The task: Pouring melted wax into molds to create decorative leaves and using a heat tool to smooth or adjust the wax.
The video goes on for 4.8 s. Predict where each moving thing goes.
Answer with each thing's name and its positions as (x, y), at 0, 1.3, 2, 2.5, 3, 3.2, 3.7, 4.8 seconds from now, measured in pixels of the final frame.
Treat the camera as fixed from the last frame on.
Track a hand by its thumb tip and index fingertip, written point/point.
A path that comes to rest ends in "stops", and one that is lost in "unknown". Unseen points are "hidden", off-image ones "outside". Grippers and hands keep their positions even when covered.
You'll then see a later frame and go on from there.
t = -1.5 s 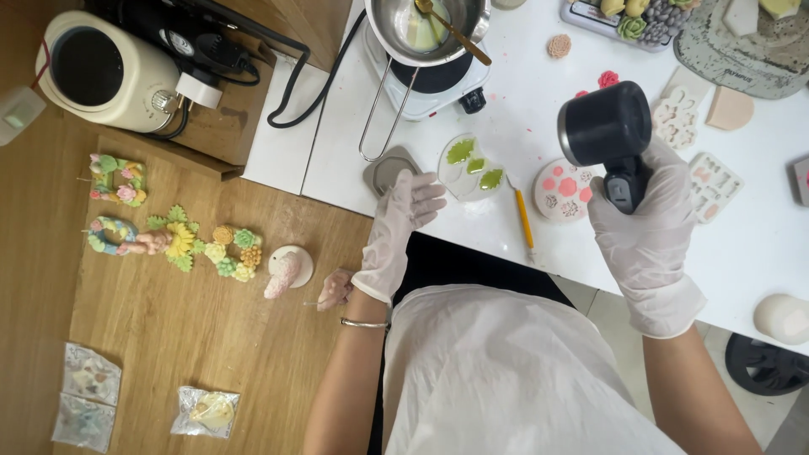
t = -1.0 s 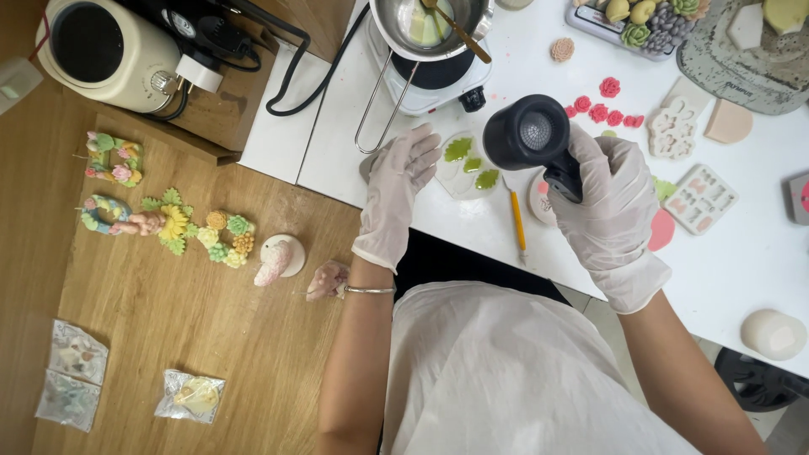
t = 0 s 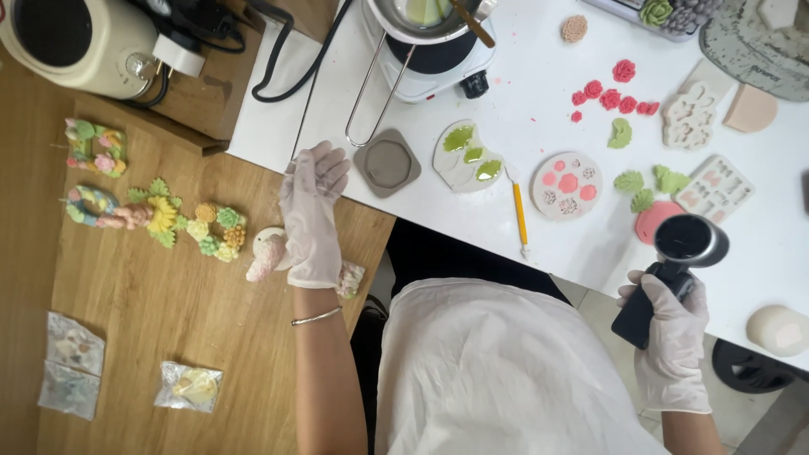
black handheld blower tool: (670, 268) (603, 266) (593, 255) (564, 229) stops
steel melting pot with wire handle: (427, 15) outside outside outside outside outside outside outside
gold spoon: (471, 21) (471, 21) (471, 21) (471, 21) outside outside (511, 1) (509, 153)
left hand: (302, 154)/(325, 146) (398, 87)/(400, 103) (406, 86)/(403, 98) (418, 90)/(414, 104) (421, 94)/(421, 104) (425, 96)/(423, 105) stops
right hand: (651, 280)/(663, 264) (574, 270)/(591, 265) (600, 257)/(574, 254) (513, 132)/(584, 79) outside outside outside (559, 153)/(538, 153)

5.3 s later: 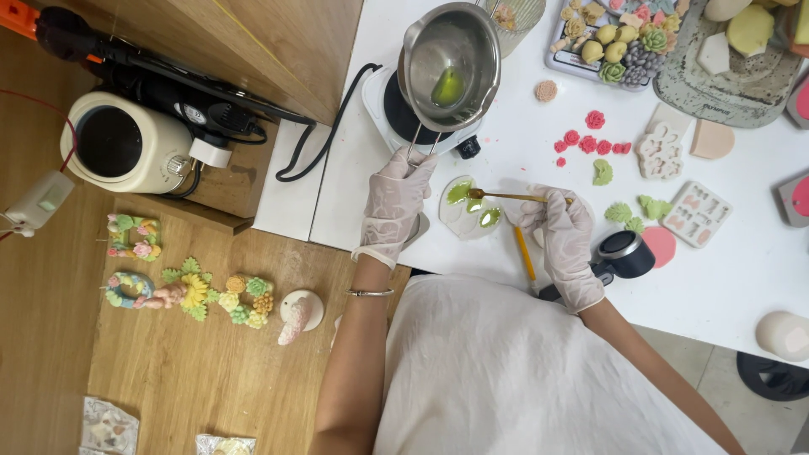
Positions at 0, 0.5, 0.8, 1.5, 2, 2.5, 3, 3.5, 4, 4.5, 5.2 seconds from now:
steel melting pot with wire handle: (450, 68) (449, 68) (450, 64) (454, 68) (451, 70) (450, 69) (448, 71) (448, 72) (442, 73) (421, 73) (428, 80)
gold spoon: (516, 196) (541, 114) (492, 92) (501, 84) (501, 74) (501, 74) (500, 73) (493, 73) (496, 81) (487, 83) (467, 108)
left hand: (435, 160)/(433, 167) (433, 161)/(431, 168) (433, 158)/(431, 164) (436, 158)/(433, 165) (435, 159)/(431, 166) (434, 159)/(431, 165) (433, 159)/(430, 166) (433, 160)/(430, 166) (430, 161)/(427, 170) (427, 161)/(423, 170) (341, 184)/(366, 173)
right hand: (553, 194)/(534, 194) (603, 108)/(571, 109) (541, 79)/(519, 81) (545, 79)/(525, 77) (542, 67)/(522, 70) (535, 66)/(516, 72) (536, 67)/(519, 71) (531, 89)/(522, 77) (525, 108)/(516, 93) (523, 82)/(508, 81) (552, 171)/(545, 144)

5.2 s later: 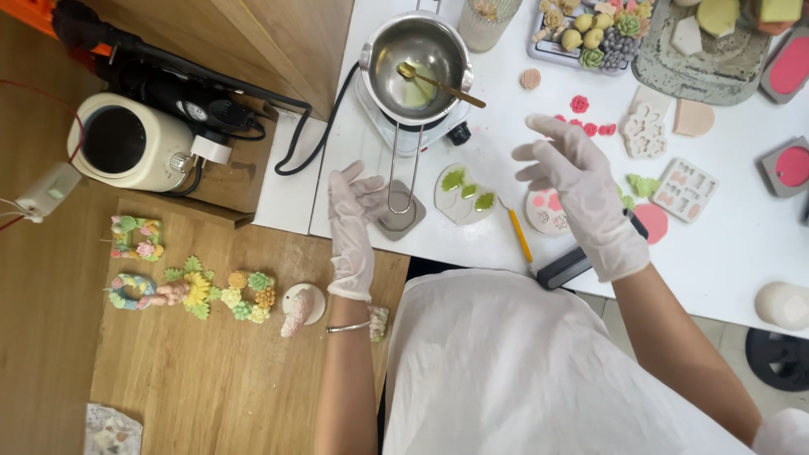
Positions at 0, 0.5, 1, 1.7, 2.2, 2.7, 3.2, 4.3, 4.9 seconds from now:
black handheld blower tool: (582, 259) (599, 256) (633, 268) (531, 160) (529, 153) (523, 150) (530, 133) (521, 143) (522, 143)
gray square mold: (399, 211) (399, 211) (399, 211) (390, 212) (356, 199) stops
left hand: (335, 173)/(360, 166) (406, 249)/(419, 253) (436, 261)/(442, 259) (434, 207)/(440, 209) (407, 207)/(409, 200) (411, 199)/(410, 199) stops
right hand: (536, 151)/(529, 127) (581, 261)/(616, 272) (611, 276)/(606, 248) (545, 192)/(547, 146) (545, 184)/(546, 140) (539, 185)/(540, 137) (546, 168)/(549, 124) (542, 169)/(539, 127) (542, 173)/(541, 128)

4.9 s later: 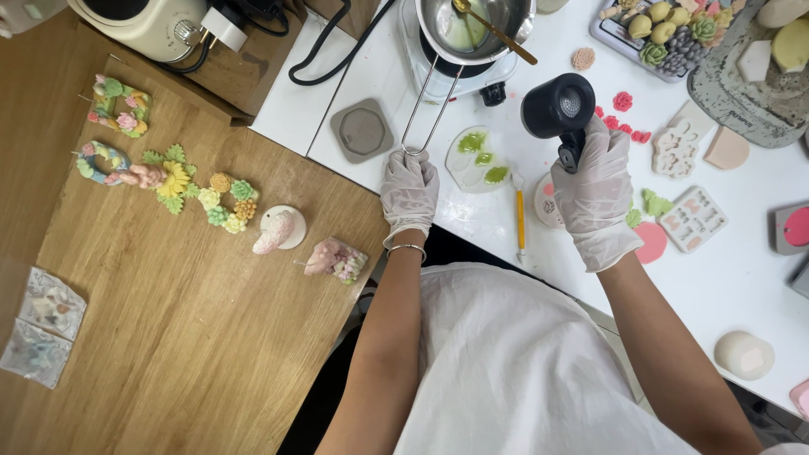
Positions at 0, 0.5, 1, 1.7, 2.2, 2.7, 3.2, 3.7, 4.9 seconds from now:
black handheld blower tool: (561, 116) (579, 118) (570, 121) (551, 152) (552, 151) (563, 168) (541, 152) stops
right hand: (567, 161)/(584, 109) (580, 162)/(603, 113) (575, 162)/(593, 114) (558, 189)/(575, 144) (560, 187)/(577, 144) (570, 202)/(591, 161) (557, 178)/(572, 142) stops

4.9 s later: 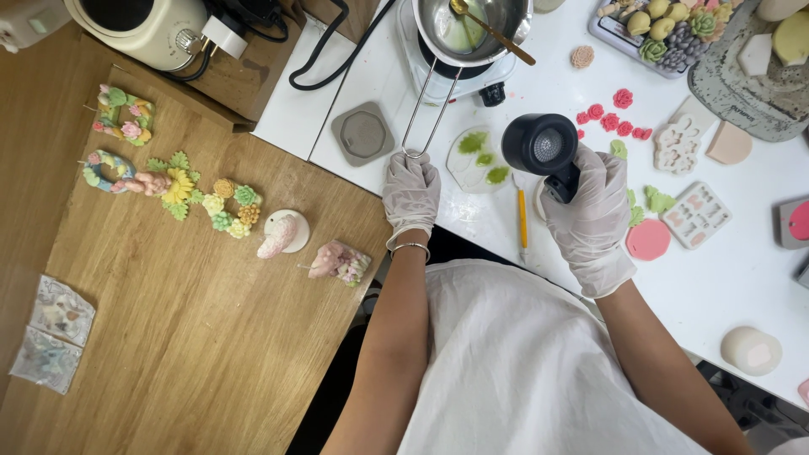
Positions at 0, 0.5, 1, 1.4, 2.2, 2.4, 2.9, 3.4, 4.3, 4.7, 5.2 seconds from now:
black handheld blower tool: (545, 153) (548, 154) (548, 154) (543, 160) (528, 217) (527, 218) (543, 206) (547, 201) (527, 204) (521, 211) (524, 205)
right hand: (553, 183)/(570, 145) (556, 183)/(573, 144) (556, 184)/(574, 147) (553, 187)/(573, 149) (539, 233)/(560, 205) (537, 236)/(555, 203) (551, 229)/(571, 198) (552, 228)/(572, 193) (541, 228)/(554, 197) stops

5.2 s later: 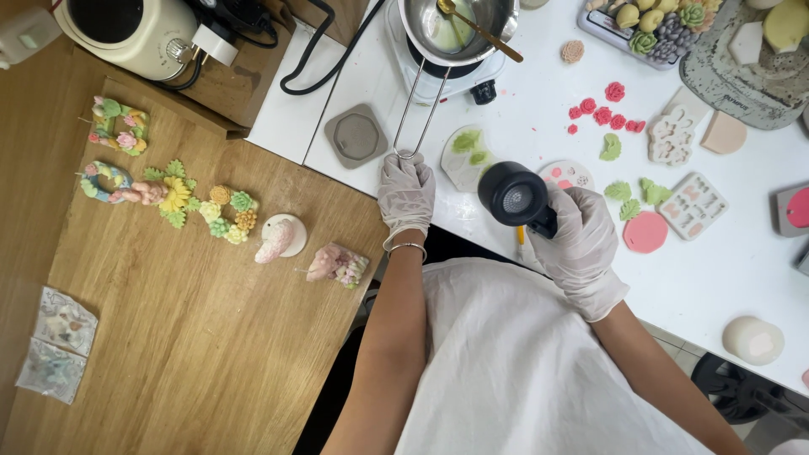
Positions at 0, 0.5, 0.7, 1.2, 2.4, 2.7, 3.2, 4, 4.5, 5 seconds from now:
black handheld blower tool: (518, 200) (508, 194) (545, 166) (557, 151) (532, 150) (531, 152) (528, 164) (532, 177) (534, 174) (541, 172)
right hand: (539, 223)/(551, 186) (529, 211)/(542, 179) (539, 197)/(564, 165) (559, 183)/(582, 151) (547, 176)/(560, 142) (547, 179)/(560, 142) (538, 192)/(554, 154) (537, 197)/(559, 170) (540, 198)/(560, 166) (545, 198)/(565, 166)

